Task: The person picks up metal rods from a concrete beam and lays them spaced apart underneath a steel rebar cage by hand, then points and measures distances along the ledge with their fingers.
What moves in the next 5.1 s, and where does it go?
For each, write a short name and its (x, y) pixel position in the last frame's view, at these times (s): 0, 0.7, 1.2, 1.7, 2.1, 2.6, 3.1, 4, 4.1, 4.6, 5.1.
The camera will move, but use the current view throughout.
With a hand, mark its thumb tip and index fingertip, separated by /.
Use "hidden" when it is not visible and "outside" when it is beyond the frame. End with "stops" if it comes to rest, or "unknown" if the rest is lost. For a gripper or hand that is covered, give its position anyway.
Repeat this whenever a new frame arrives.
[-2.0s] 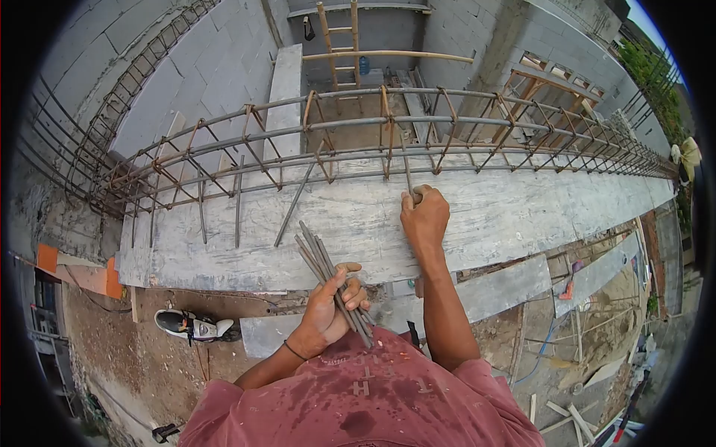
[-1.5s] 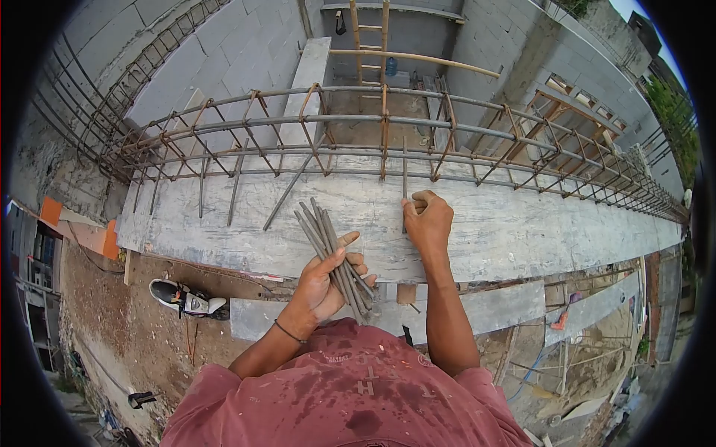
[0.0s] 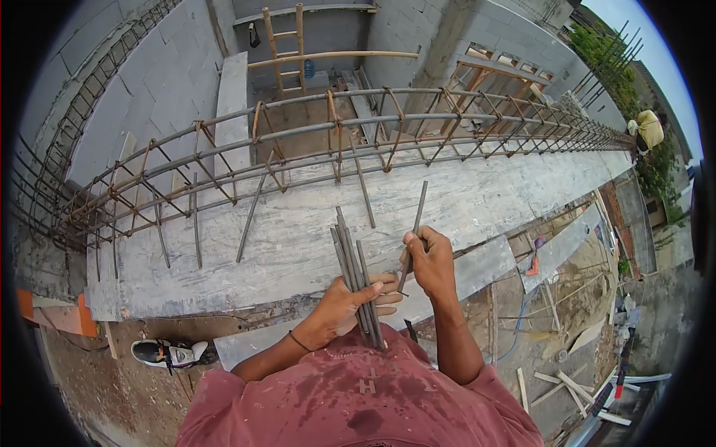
bundle of short steel rods: (358, 279) (332, 287) (340, 289) (337, 276) (367, 277) (336, 274) (325, 276) (266, 292) (258, 292) (255, 291) (273, 283)
short steel rod: (413, 236) (436, 150) (438, 159) (442, 173) stops
short steel rod: hidden hidden hidden hidden (392, 262) (397, 251) (379, 258) (301, 261) (289, 263) hidden hidden
left hand: (381, 282)/(390, 278) (349, 279)/(356, 269) (351, 283)/(363, 271) (359, 275)/(364, 255) (385, 274)/(393, 262) (350, 270)/(366, 260) (338, 269)/(354, 263) (274, 286)/(290, 272) (264, 288)/(281, 271) (261, 291)/(284, 280) (281, 280)/(305, 268)
right hand: (408, 231)/(407, 244) (441, 169)/(442, 165) (443, 178)/(452, 167) (368, 294)/(372, 287) (399, 288)/(397, 291) (401, 271)/(397, 282) (385, 280)/(383, 288) (306, 289)/(314, 293) (296, 291)/(304, 295) (277, 315)/(279, 303) (301, 309)/(304, 294)

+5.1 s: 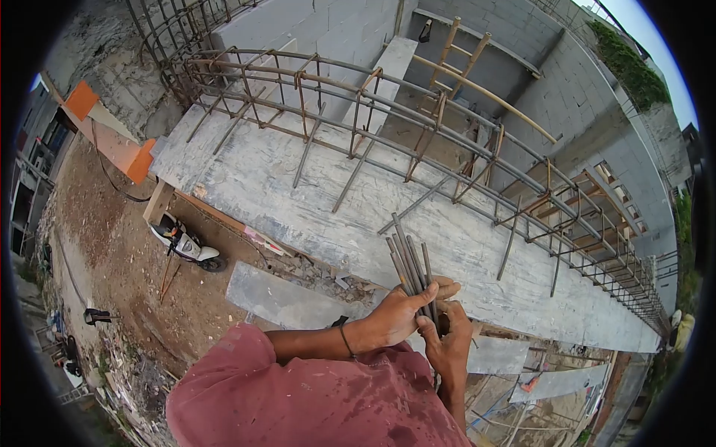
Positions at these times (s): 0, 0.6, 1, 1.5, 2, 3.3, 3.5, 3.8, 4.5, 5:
bundle of short steel rods: (415, 277) (448, 286) (438, 274) (454, 276) (453, 280) (442, 289) (448, 291) stops
short steel rod: (229, 131) (229, 131) (229, 131) (229, 131) (229, 131) (249, 121) (246, 121) (241, 120) (238, 123) (233, 132)
left hand: (435, 282)/(451, 283) (465, 306)/(472, 304) (458, 293)/(467, 293) (470, 295)/(475, 292) (245, 142)/(242, 137) (234, 142)/(236, 133) (230, 142)/(231, 133) (227, 139)/(227, 132) (239, 138)/(232, 126) (305, 171)/(297, 160)
right hand: (423, 314)/(435, 303) (433, 321)/(437, 314) (426, 313)/(429, 309) (435, 315)/(437, 306) (438, 324)/(441, 320) (428, 333)/(432, 330) (431, 333)/(436, 330) (429, 332)/(434, 329) (427, 330)/(435, 327) (433, 333)/(441, 329)

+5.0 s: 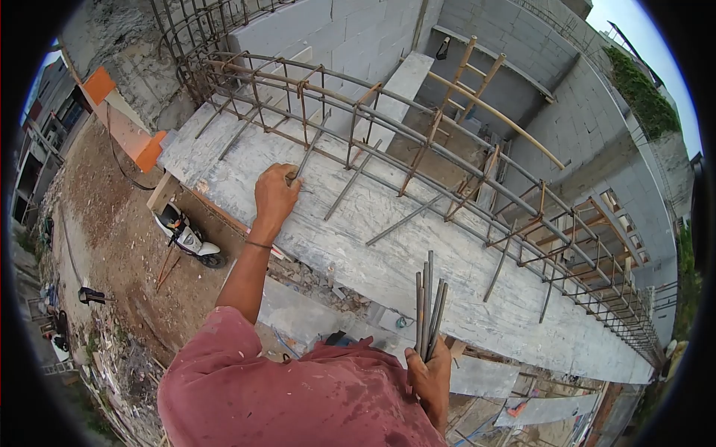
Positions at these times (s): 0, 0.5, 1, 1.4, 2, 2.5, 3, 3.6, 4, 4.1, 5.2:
bundle of short steel rods: (428, 311) (440, 317) (443, 319) (449, 323) (470, 332) (475, 329) (473, 320) (463, 323) (456, 333) (457, 332) (464, 337)
short steel rod: (351, 181) (351, 181) (368, 178) (367, 186) stops
short steel rod: (406, 219) (406, 219) (406, 219) (414, 213) (436, 219) (442, 218) (437, 232) stops
short steel rod: (547, 296) (547, 296) (547, 296) (547, 296) (547, 296) (547, 296) (547, 296) (552, 287) (546, 328) (530, 312) (542, 286)
left hand: (302, 178)/(296, 166) (300, 173)/(295, 166) (353, 205)/(349, 198) (389, 230)/(387, 218) (427, 255)/(425, 241) (431, 258)/(430, 239) (485, 333)/(488, 334) (471, 309)/(479, 322) (465, 324)/(470, 330) (468, 328)/(473, 329) (483, 344)/(485, 331)
right hand: (410, 347)/(418, 344) (420, 353)/(425, 348) (424, 354)/(428, 349) (433, 358)/(439, 348) (452, 368)/(457, 355) (460, 365)/(463, 356) (459, 358)/(465, 348) (547, 309)/(553, 307) (537, 347)/(537, 349) (527, 339)/(527, 341) (471, 365)/(470, 363)

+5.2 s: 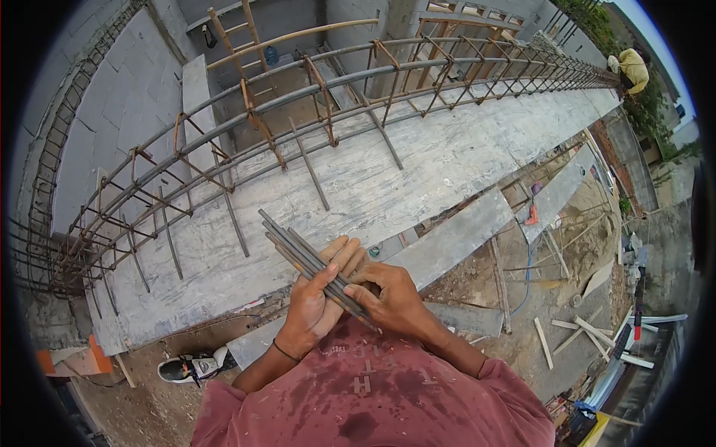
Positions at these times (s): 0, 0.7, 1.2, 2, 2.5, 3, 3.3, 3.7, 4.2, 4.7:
bundle of short steel rods: (317, 269) (331, 282) (381, 252) (447, 206) (463, 204) (465, 203) (481, 189) (497, 194) (492, 197) (524, 193)
short steel rod: hidden (461, 160) (449, 109) (447, 124) stops
short steel rod: hidden hidden hidden hidden (485, 94) (486, 113) stops
left hand: (334, 261)/(344, 238) (349, 275)/(363, 251) (400, 238)/(395, 219) (464, 195)/(446, 176) (478, 191)/(460, 177) (479, 191)/(462, 178) (499, 182)/(480, 171) (511, 178)/(493, 171) (499, 176)/(484, 171) (533, 177)/(524, 179)
right hand: (350, 287)/(354, 282) (470, 185)/(467, 183) (458, 125)/(459, 121) (471, 211)/(469, 212) (494, 111)/(496, 116) (498, 148)/(501, 151) (506, 198)/(505, 197) (542, 129)/(542, 132) (532, 128)/(535, 130) (540, 205)/(539, 202)

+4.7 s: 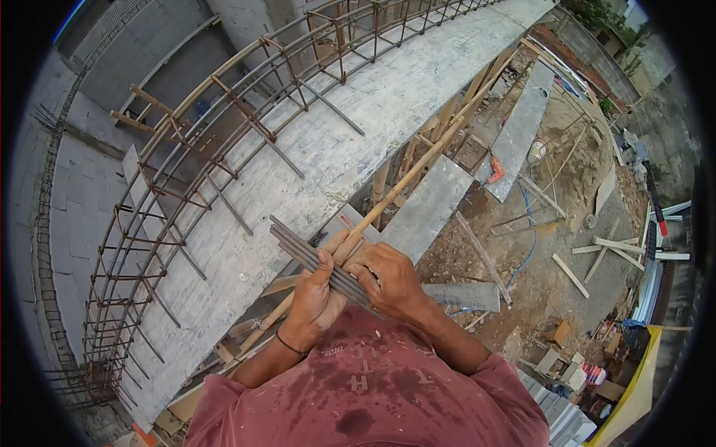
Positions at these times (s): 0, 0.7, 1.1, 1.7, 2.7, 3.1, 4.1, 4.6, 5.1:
bundle of short steel rods: (321, 265) (361, 192) (386, 151) (391, 115) (411, 104) (424, 77) hidden hidden hidden
short steel rod: hidden (368, 54) (369, 62) (371, 72) stops
short steel rod: hidden hidden hidden hidden hidden hidden (431, 30) (436, 21) (447, 30)
short steel rod: hidden hidden hidden hidden hidden hidden (437, 88) (441, 83) (455, 47)
left hand: (315, 246)/(339, 228) (367, 171)/(390, 166) (386, 123)/(402, 128) (386, 92)/(397, 95) (397, 81)/(407, 83) (426, 62)/(428, 68) (418, 67)/(431, 65) (420, 61)/(432, 61) (450, 35)/(448, 43)
right hand: (345, 276)/(352, 266) (389, 68)/(392, 69) (385, 75)/(390, 73) (408, 111)/(407, 112) (425, 36)/(429, 35) (446, 78)/(445, 79) (448, 28)/(451, 29) (452, 23)/(457, 26) (476, 55)/(477, 56)

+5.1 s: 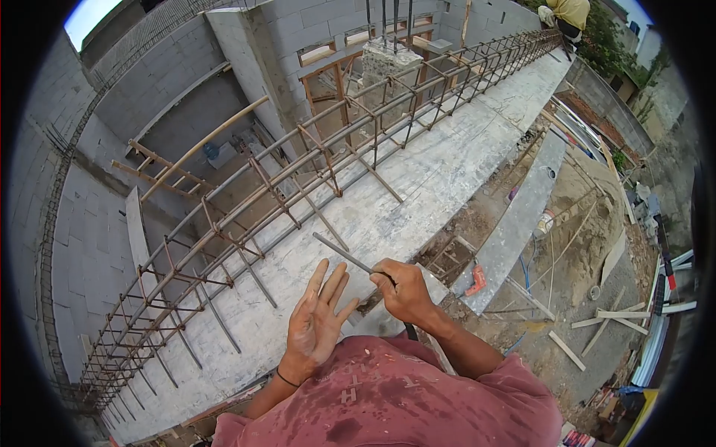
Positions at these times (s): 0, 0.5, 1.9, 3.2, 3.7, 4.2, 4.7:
short steel rod: (349, 257) (421, 131) (431, 147) stops
left hand: (304, 287)/(329, 262) (307, 298)/(333, 276) (276, 317)/(296, 299) (204, 361)/(206, 356) (206, 358)/(211, 357) (209, 356)/(218, 354) (215, 358)/(225, 362)
right hand: (377, 273)/(379, 272) (428, 140)/(433, 140) (453, 257)/(455, 254) (387, 229)/(397, 227) (393, 227)/(404, 224) (386, 228)/(392, 222) (388, 228)/(394, 223)

